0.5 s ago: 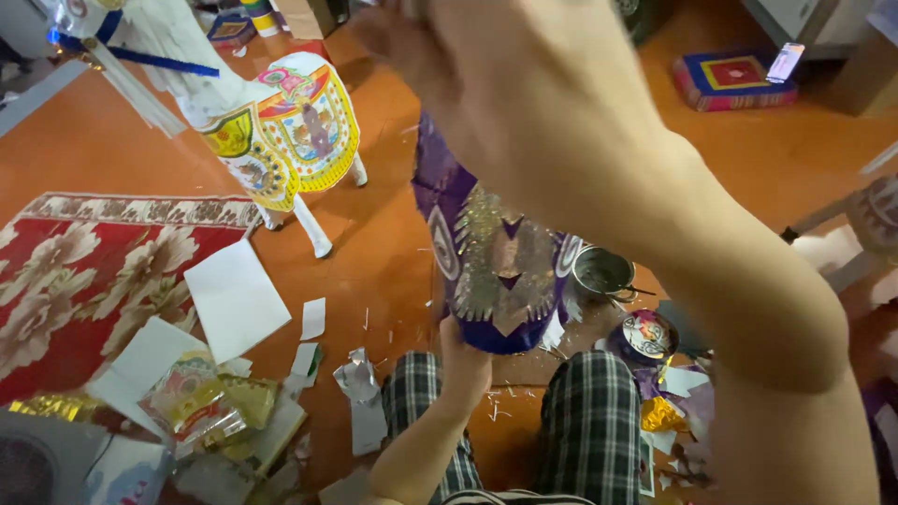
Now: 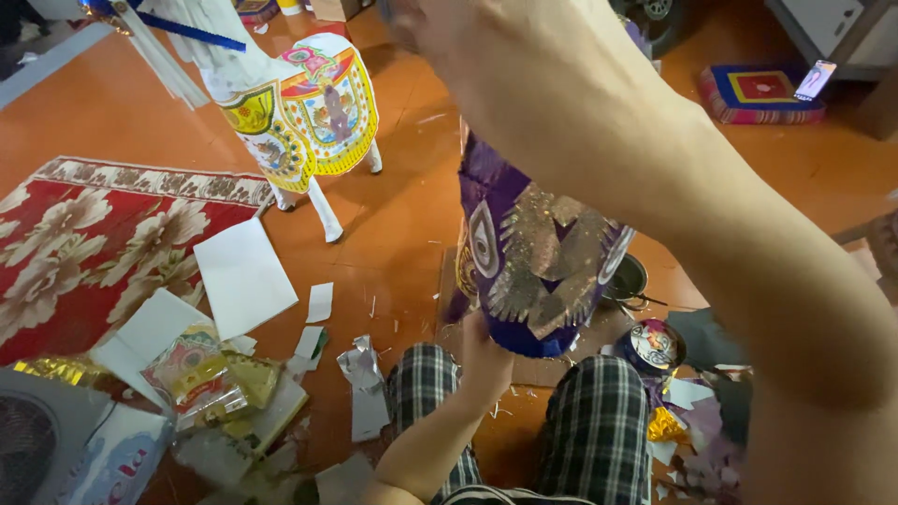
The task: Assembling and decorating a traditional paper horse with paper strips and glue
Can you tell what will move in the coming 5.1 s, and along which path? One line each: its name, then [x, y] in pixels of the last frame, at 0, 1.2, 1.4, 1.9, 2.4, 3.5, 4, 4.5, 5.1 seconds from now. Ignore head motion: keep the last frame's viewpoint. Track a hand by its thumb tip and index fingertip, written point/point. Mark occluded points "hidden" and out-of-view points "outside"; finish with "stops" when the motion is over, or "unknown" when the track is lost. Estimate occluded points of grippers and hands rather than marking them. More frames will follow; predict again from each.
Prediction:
purple paper horse: [533, 238] [536, 202] [533, 202] [535, 201] [546, 187] [528, 152] [534, 153] [532, 162] [527, 157]
white and blue craft knife: hidden [602, 45] [589, 45] [570, 94] hidden [637, 149] [613, 112] [604, 105] [612, 116]
left hand: [529, 316]/[530, 319] [523, 310]/[532, 300] [523, 310]/[531, 300] [518, 312]/[527, 302] [522, 293]/[511, 297] [526, 134]/[533, 146] [545, 63]/[527, 12] [549, 75]/[528, 25] [511, 63]/[501, 13]
right hand: [485, 48]/[446, 54] [556, 56]/[580, 60] [541, 54]/[569, 60] [548, 30]/[578, 52] unknown

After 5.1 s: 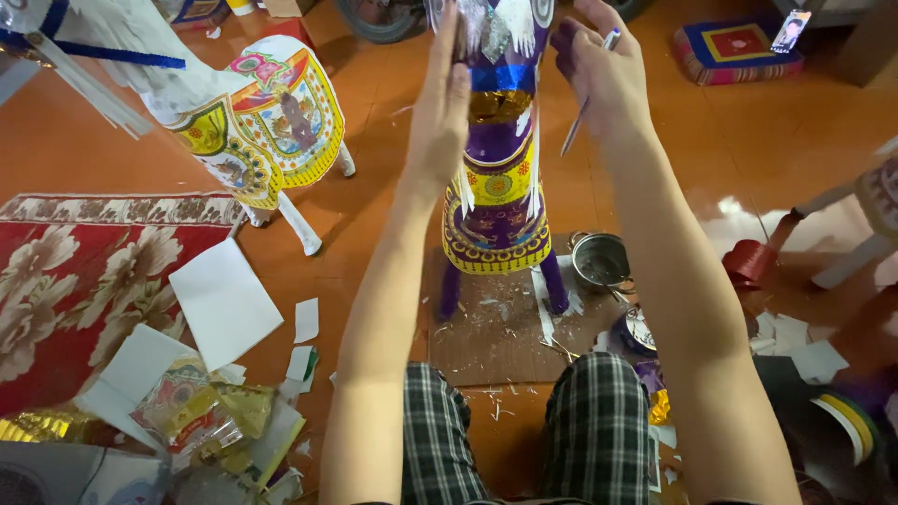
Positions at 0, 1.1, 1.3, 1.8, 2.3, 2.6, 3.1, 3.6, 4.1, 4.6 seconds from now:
purple paper horse: [495, 161] [492, 158] [493, 146] [483, 158] [471, 152] [469, 154] [464, 158] [472, 153] [485, 173] [485, 173]
white and blue craft knife: [584, 105] [560, 113] [545, 102] hidden hidden hidden hidden hidden hidden hidden
left hand: [463, 65]/[446, 7] [419, 90]/[436, 84] [425, 98]/[440, 99] [397, 184]/[383, 192] [399, 170]/[386, 180] [385, 179]/[379, 187] [356, 202]/[363, 203] [433, 67]/[439, 79] [378, 122]/[385, 119] [410, 340]/[423, 346]
right hand: [573, 40]/[569, 3] [539, 98]/[534, 94] [529, 88]/[528, 87] [579, 361]/[568, 344] [531, 113]/[524, 91] [523, 105]/[511, 84] [523, 101]/[518, 74] [520, 87]/[516, 66] [570, 129]/[567, 122] [638, 231]/[640, 236]

